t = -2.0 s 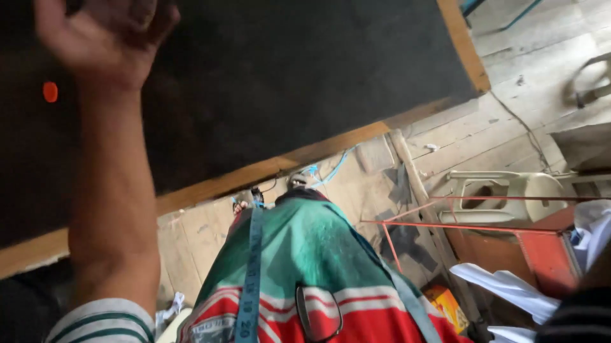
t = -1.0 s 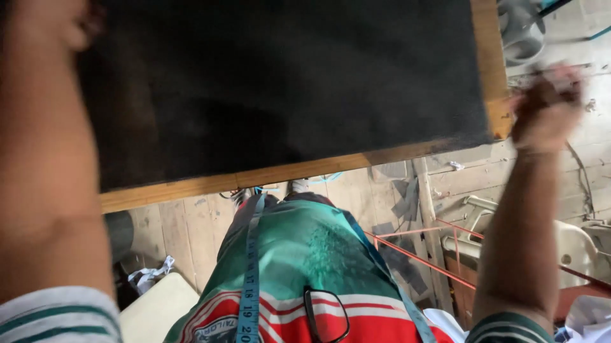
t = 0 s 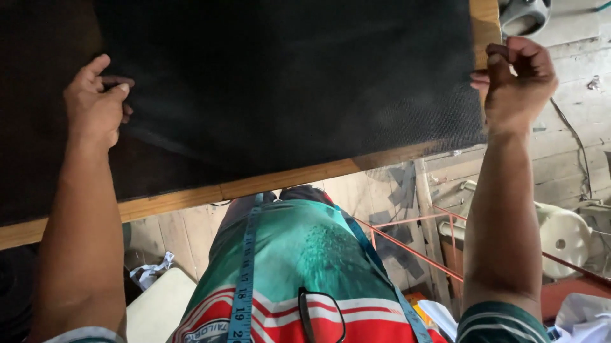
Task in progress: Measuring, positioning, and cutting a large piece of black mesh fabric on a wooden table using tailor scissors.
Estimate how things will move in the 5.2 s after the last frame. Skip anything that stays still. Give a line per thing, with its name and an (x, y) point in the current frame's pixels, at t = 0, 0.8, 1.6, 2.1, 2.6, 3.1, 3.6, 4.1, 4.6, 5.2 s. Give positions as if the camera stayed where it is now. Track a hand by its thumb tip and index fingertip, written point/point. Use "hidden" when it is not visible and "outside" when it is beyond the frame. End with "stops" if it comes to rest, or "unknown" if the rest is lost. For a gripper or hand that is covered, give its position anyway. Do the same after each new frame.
black mesh fabric: (301, 67) (301, 124) (294, 135) (296, 94) (293, 72) (291, 56) (307, 55) (292, 48) (281, 55) (292, 60)
left hand: (126, 86)/(110, 59) (126, 131)/(118, 112) (136, 154)/(115, 125) (132, 158)/(106, 130) (130, 163)/(109, 139) (129, 169)/(114, 151) (137, 140)/(133, 125) (146, 148)/(137, 120) (140, 144)/(126, 116) (154, 147)/(136, 121)
right hand: (494, 60)/(503, 44) (486, 86)/(482, 82) unknown

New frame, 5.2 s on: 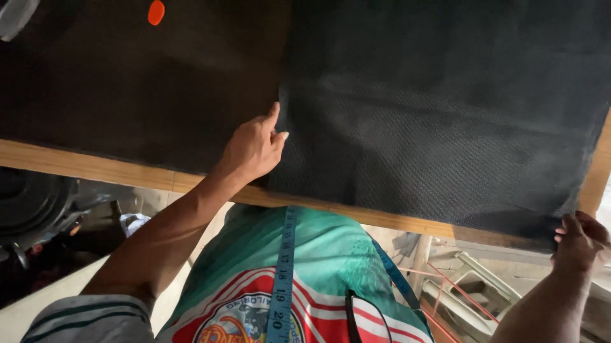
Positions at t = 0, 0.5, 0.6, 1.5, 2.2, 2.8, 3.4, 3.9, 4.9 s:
black mesh fabric: (434, 110) (439, 107) (444, 112) (449, 108) (446, 135) (450, 132) (452, 135) (456, 125) (446, 121)
left hand: (286, 136)/(279, 105) (279, 100)/(271, 92) (276, 95)/(267, 92) (239, 78)/(230, 78) (223, 78)/(214, 69) (239, 76)/(236, 70) (254, 82)/(254, 80) (251, 79)/(249, 78) (260, 88)/(253, 89)
right hand: (568, 216)/(574, 214) (573, 208)/(578, 211) (574, 209)/(576, 206) (585, 214)/(582, 210) (594, 251)/(598, 248) (580, 247)/(594, 247) (555, 246)/(575, 247) (560, 247)/(578, 249) (553, 253)/(567, 253)

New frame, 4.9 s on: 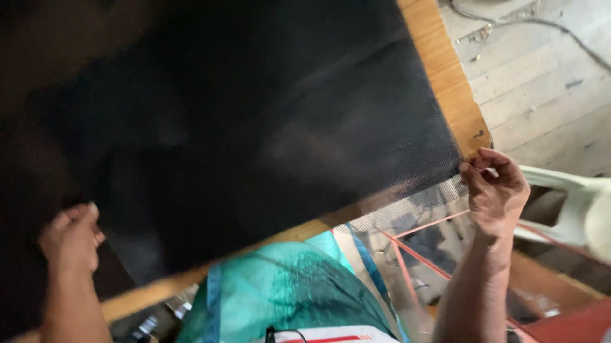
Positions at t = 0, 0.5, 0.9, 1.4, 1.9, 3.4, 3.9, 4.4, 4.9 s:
black mesh fabric: (248, 119) (252, 127) (217, 163) (188, 226) (170, 252) (140, 219) (107, 189) (98, 201) (159, 187)
left hand: (93, 204)/(91, 208) (105, 233)/(99, 223) (142, 239)/(139, 229) (128, 248)/(136, 232) (138, 256)/(134, 250) (125, 260)/(130, 260) (83, 254)/(89, 261) (84, 240)/(100, 242) (123, 236)/(127, 238)
right hand: (465, 165)/(480, 155) (488, 138)/(503, 133) (487, 199)/(490, 198) (185, 330)/(191, 318) (151, 329)/(157, 319) (149, 292)/(146, 279) (144, 295)/(139, 284) (145, 296)/(140, 284) (154, 293)/(150, 278)

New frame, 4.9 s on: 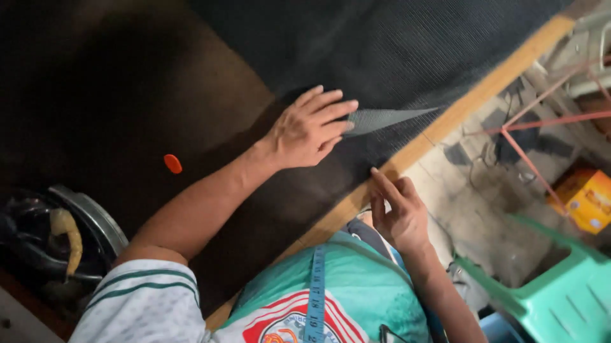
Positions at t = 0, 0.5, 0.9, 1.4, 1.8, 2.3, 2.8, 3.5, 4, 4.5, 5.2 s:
black mesh fabric: (372, 48) (389, 29) (383, 15) (388, 15) (397, 9) (355, 31) (339, 62) (324, 105) (351, 115) (394, 58) (345, 32)
left hand: (338, 129)/(347, 126) (356, 158)/(367, 142) (357, 142)/(365, 141) (284, 69)/(282, 82) (241, 40)/(257, 43) (337, 141)/(358, 132) (345, 141)/(368, 142) (348, 171)/(369, 168) (357, 169)/(362, 166) (321, 65)/(322, 30) outside
right hand: (375, 192)/(371, 173) (376, 189)/(371, 163) (373, 181)/(376, 161) (384, 177)/(387, 161) (369, 185)/(372, 164) (371, 184)/(372, 175) (367, 193)/(374, 172) (364, 202)/(373, 186) (373, 204)/(374, 190) (371, 192)/(368, 175) (386, 191)/(374, 181)

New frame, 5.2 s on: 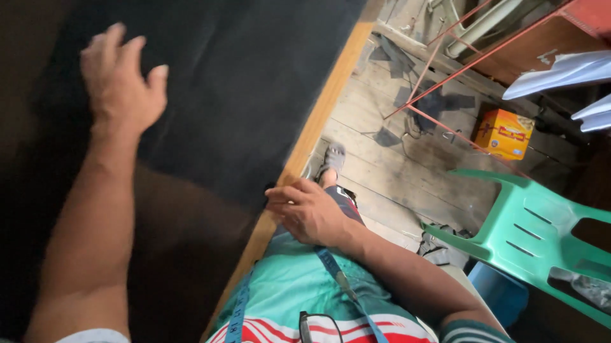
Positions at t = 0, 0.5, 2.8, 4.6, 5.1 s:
black mesh fabric: (200, 86) (293, 8) stops
left hand: (162, 67)/(143, 42) outside outside unknown
right hand: (278, 212)/(267, 206) (385, 137)/(374, 131) (477, 33)/(460, 34) unknown

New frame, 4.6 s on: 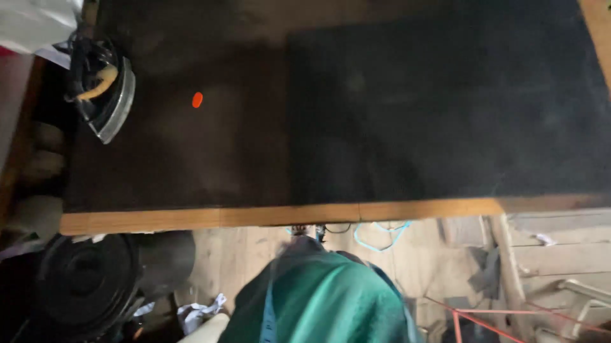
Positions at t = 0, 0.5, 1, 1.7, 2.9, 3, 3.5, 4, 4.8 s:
black mesh fabric: (444, 110) (444, 110) (444, 110) (444, 110) (444, 110) (444, 110) (492, 99) (508, 88) (541, 86)

